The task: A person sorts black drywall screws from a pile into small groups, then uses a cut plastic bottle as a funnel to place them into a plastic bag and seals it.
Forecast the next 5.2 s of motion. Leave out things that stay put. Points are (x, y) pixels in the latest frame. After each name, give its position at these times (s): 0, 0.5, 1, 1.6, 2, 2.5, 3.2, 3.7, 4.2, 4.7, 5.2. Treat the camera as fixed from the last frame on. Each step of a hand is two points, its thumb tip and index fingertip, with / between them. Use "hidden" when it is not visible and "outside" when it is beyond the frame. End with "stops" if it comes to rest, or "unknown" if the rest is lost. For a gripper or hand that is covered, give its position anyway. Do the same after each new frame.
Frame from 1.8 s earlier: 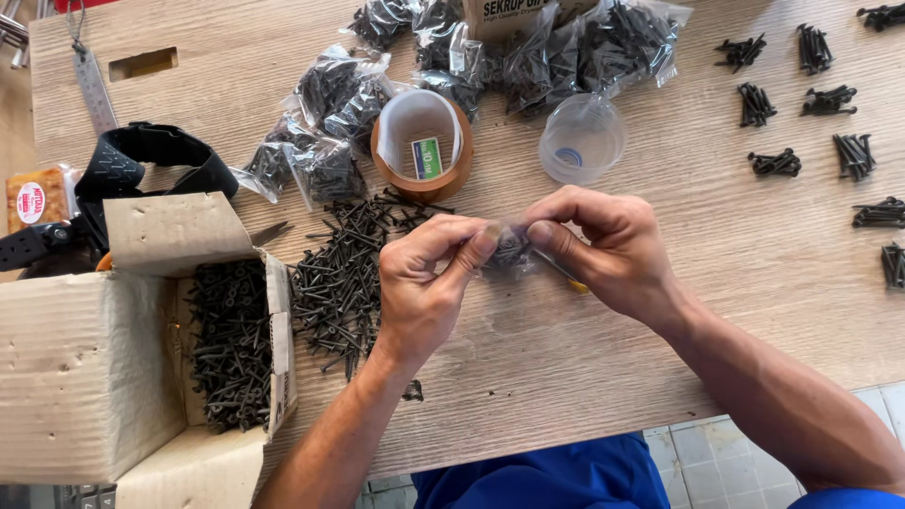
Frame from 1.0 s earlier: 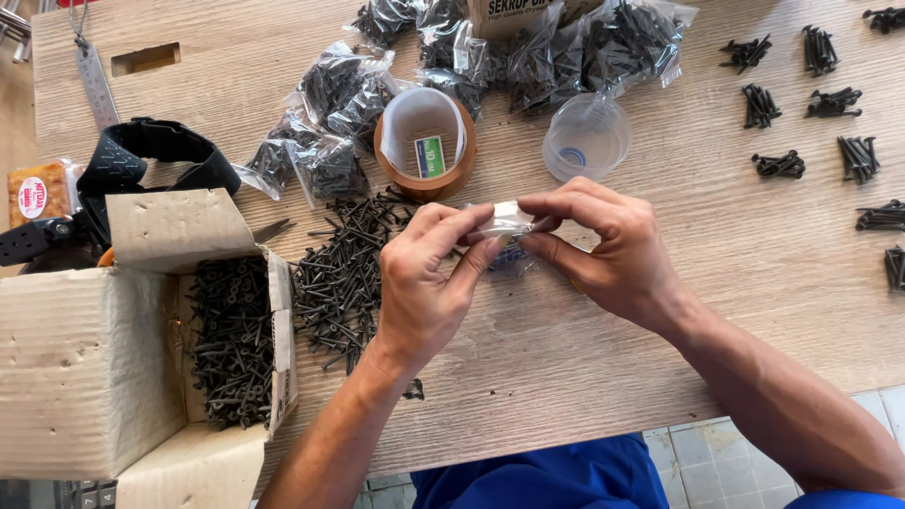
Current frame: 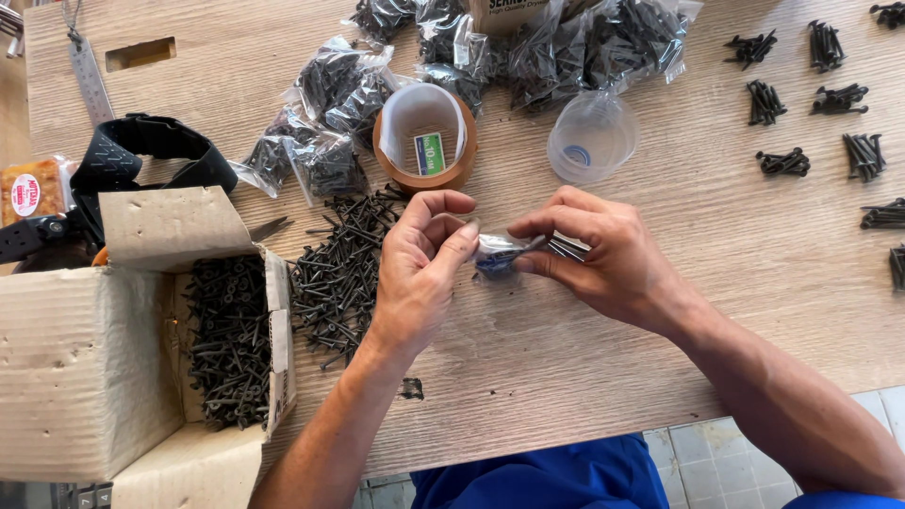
clear plastic bag of black screws: (501, 253) (503, 258) (503, 261) (496, 261) (498, 253) (500, 260) (506, 259) (505, 258) (508, 248) (500, 249) (529, 260)
metal stapler with yellow tips: (566, 247) hidden hidden (558, 248) (573, 209) (550, 223) (544, 221) (547, 219) (579, 190) (562, 256) (569, 268)
left hand: (474, 224)/(472, 204) (501, 234)/(499, 223) (496, 227)/(497, 229) (487, 224)/(487, 230) (482, 224)/(484, 232) (490, 225)/(495, 227) (499, 232)/(499, 226) (531, 258)/(511, 232) (534, 261)/(500, 197) (490, 222)/(490, 232) (492, 238)/(494, 241)
right hand: (514, 256)/(513, 237) (520, 234)/(522, 228) (526, 229)/(529, 230) (565, 281)/(575, 234) (589, 244)/(569, 225) (542, 249)/(535, 205) (531, 238)/(531, 229) (537, 240)/(535, 209) (567, 217)/(560, 171) (574, 276)/(579, 251) (524, 296)/(513, 255)

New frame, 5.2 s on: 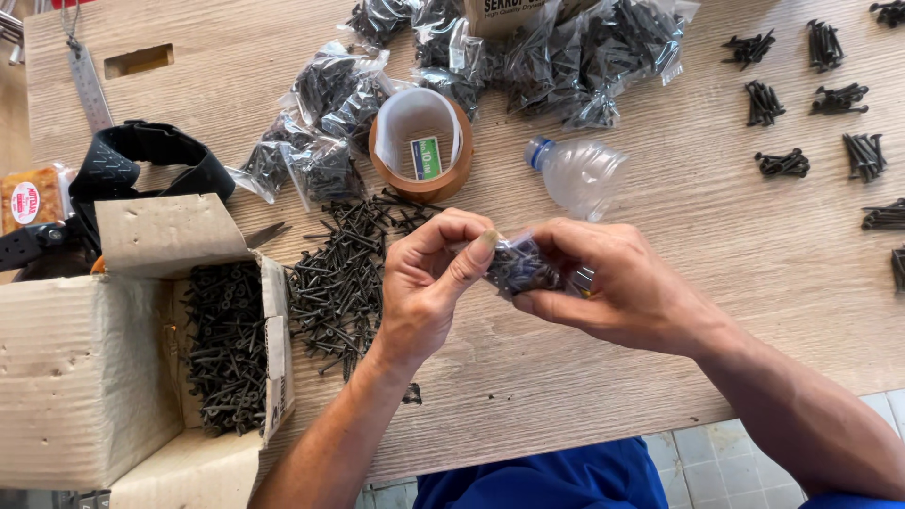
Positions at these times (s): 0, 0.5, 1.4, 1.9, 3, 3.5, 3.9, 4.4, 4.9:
clear plastic bag of black screws: (525, 266) (535, 251) (603, 23) (568, 17) hidden hidden hidden hidden hidden
cut plastic bottle funnel: (578, 174) (578, 174) (578, 174) (578, 174) hidden (552, 200) (594, 177) (645, 207) (634, 201)
small clear plastic bag: hidden hidden hidden hidden (441, 235) (456, 234) (475, 251) (499, 245) (503, 244)
left hand: (488, 244)/(490, 247) (524, 281)/(516, 214) (466, 221)/(452, 180) (377, 182)/(369, 170) (465, 250)/(419, 176) (494, 252)/(455, 265) (497, 245)/(476, 253) (500, 241)/(478, 248) (504, 252)/(486, 253)
right hand: (521, 302)/(510, 261) (543, 259)/(550, 193) (637, 35)/(668, 42) (452, 121)/(476, 107) (469, 219)/(472, 204) (556, 252)/(539, 189) (636, 131)/(611, 120) (654, 199)/(640, 136) (638, 184)/(632, 138)

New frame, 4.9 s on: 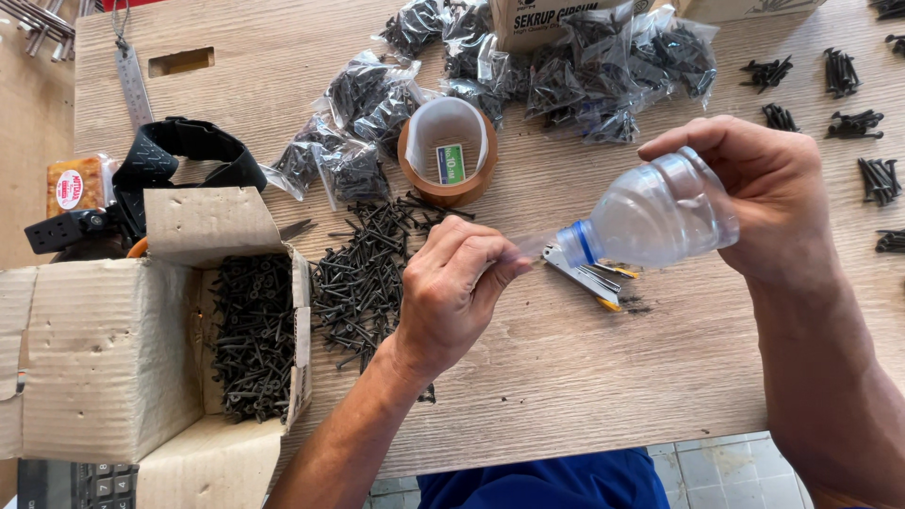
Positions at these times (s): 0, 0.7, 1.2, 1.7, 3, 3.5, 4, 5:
cut plastic bottle funnel: (653, 213) (650, 206) (644, 200) (637, 205) (596, 236) (601, 247) (586, 284) (579, 263)
small clear plastic bag: (526, 249) (527, 246) (522, 240) (519, 240) (505, 246) (520, 272) (508, 295) (503, 286)
left hand: (527, 256)/(509, 257) (531, 265)/(510, 261) (525, 258)/(503, 262) (520, 256)/(498, 262) (500, 243)/(490, 246) (545, 281)/(532, 230) (554, 319)/(553, 270) (557, 301)/(543, 255)
right hand: (658, 197)/(652, 154) (653, 193)/(643, 151) (642, 179)/(638, 151) (635, 185)/(641, 154) (617, 203)/(635, 176) (628, 192)/(610, 188) (594, 234)/(576, 232) (584, 217)/(574, 198)

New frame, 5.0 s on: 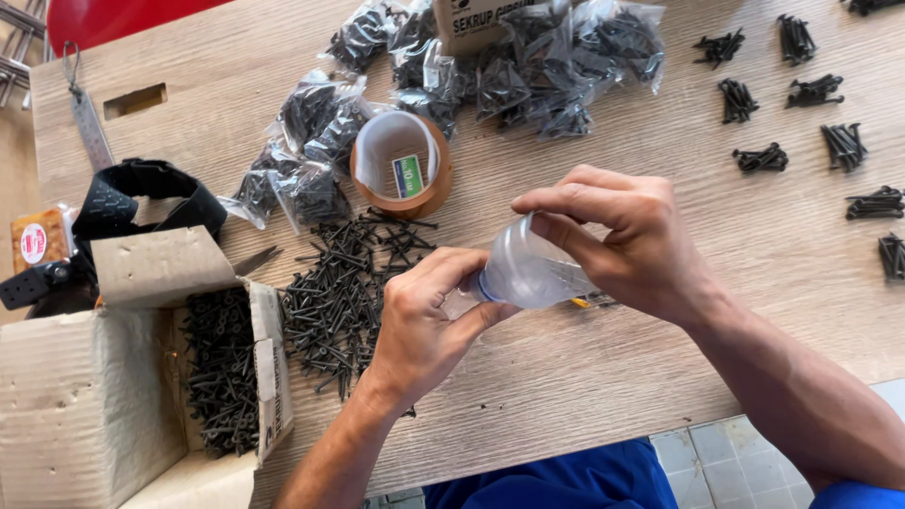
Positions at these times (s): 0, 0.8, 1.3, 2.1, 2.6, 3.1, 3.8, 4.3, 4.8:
cut plastic bottle funnel: (534, 266) (623, 291) (621, 193) (637, 164) (664, 187) (570, 111) (604, 176) (605, 172) (620, 145)
small clear plastic bag: (461, 297) (546, 300) hidden hidden (584, 195) (605, 204) hidden hidden (552, 168)
small bunch of black screws: (761, 160) (755, 160) (718, 173) (666, 169) hidden hidden hidden hidden hidden
small bunch of black screws: (737, 100) (737, 100) (737, 100) (737, 100) (737, 100) (724, 100) (694, 141) (697, 147) (647, 153)
left hand: (516, 306)/(497, 262) (600, 334)/(596, 290) (585, 223)/(590, 186) (617, 200)/(627, 158) (633, 221)/(641, 157) (591, 193)/(596, 131) (567, 211)/(564, 174) (569, 205)/(568, 166) (596, 189)/(584, 143)
right hand: (530, 220)/(517, 203) (752, 190)/(743, 144) (735, 193)/(744, 173) (690, 204)/(708, 197) (726, 195)/(746, 177) (681, 116)/(744, 107) (695, 162)/(718, 154) (698, 169)/(714, 160) (695, 153)/(706, 150)

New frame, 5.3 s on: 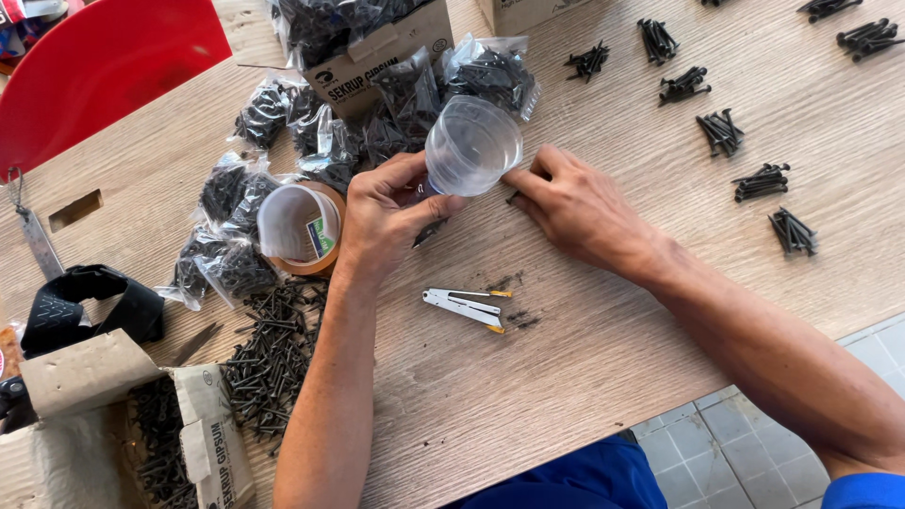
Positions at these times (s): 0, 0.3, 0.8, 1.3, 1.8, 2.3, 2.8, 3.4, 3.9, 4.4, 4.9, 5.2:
cut plastic bottle funnel: (471, 147) (487, 169) (512, 194) (439, 185) (472, 194) (495, 206) (503, 194) (407, 164) (532, 240) (514, 217) stops
small clear plastic bag: (427, 219) (427, 206) (447, 218) (436, 249) (412, 267) (451, 274) (454, 255) (430, 240) hidden hidden hidden hidden
small bunch of black screws: (587, 61) (587, 61) (587, 61) (584, 63) (570, 110) (570, 167) (508, 192) (419, 184) hidden hidden hidden hidden
small bunch of black screws: (792, 232) (792, 232) (792, 232) (792, 232) (792, 232) (792, 232) (792, 232) (792, 232) (716, 243) (577, 203) (568, 212) (523, 222)
left hand: (464, 201)/(447, 151) (474, 223)/(464, 170) (489, 235)/(476, 193) (448, 246)/(454, 195) (455, 250)/(459, 209) (485, 248)/(457, 239) (491, 241)/(480, 198) (435, 233)/(436, 174) (508, 276)/(501, 222) (490, 258)/(485, 216) (488, 255)/(486, 212) (496, 255)/(490, 203)
right hand: (519, 200)/(508, 181) (526, 199)/(543, 185) (553, 181)/(558, 174) (594, 83)/(577, 30) (584, 119)/(590, 111) (566, 183)/(590, 168) (534, 188)/(527, 162) (801, 140)/(828, 120) (706, 260)/(722, 254) (580, 220)/(602, 206) (565, 232)/(582, 214) (591, 206)/(611, 198)

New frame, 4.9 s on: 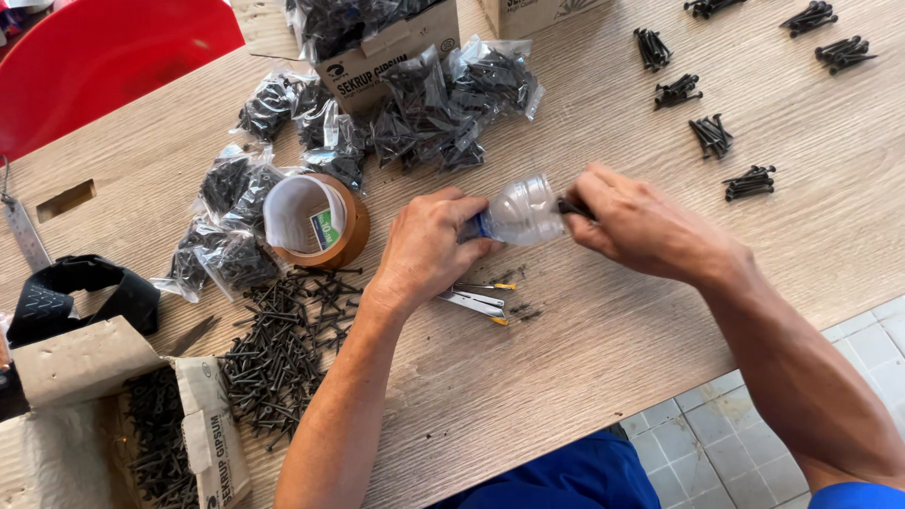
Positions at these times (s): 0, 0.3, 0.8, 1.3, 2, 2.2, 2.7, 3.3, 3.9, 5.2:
cut plastic bottle funnel: (520, 212) (518, 212) (513, 186) (422, 162) (515, 220) (512, 220) (516, 216) (421, 160) (447, 159) (503, 134)
small clear plastic bag: hidden hidden (454, 246) (471, 218) hidden hidden hidden (462, 210) (452, 226) (425, 244)
small bunch of black screws: (573, 206) (530, 214) hidden hidden hidden hidden hidden hidden hidden hidden
small bunch of black screws: (749, 182) (749, 182) (749, 182) (749, 182) (599, 207) (569, 205) (527, 212) (422, 184) hidden hidden
left hand: (493, 249)/(491, 207) (501, 249)/(495, 198) (493, 234)/(489, 181) (452, 225)/(455, 173) (491, 252)/(481, 225) (485, 255)/(482, 217) (492, 249)/(492, 205) (448, 218)/(448, 167) (457, 221)/(455, 165) (423, 236)/(424, 216)
right hand: (568, 228)/(583, 211) (594, 202)/(613, 195) (575, 184)/(591, 173) (754, 189)/(746, 148) (594, 221)/(616, 217) (581, 218)/(590, 198) (549, 221)/(545, 202) (568, 178)/(566, 175) (461, 206)/(471, 176) (436, 233)/(438, 222)

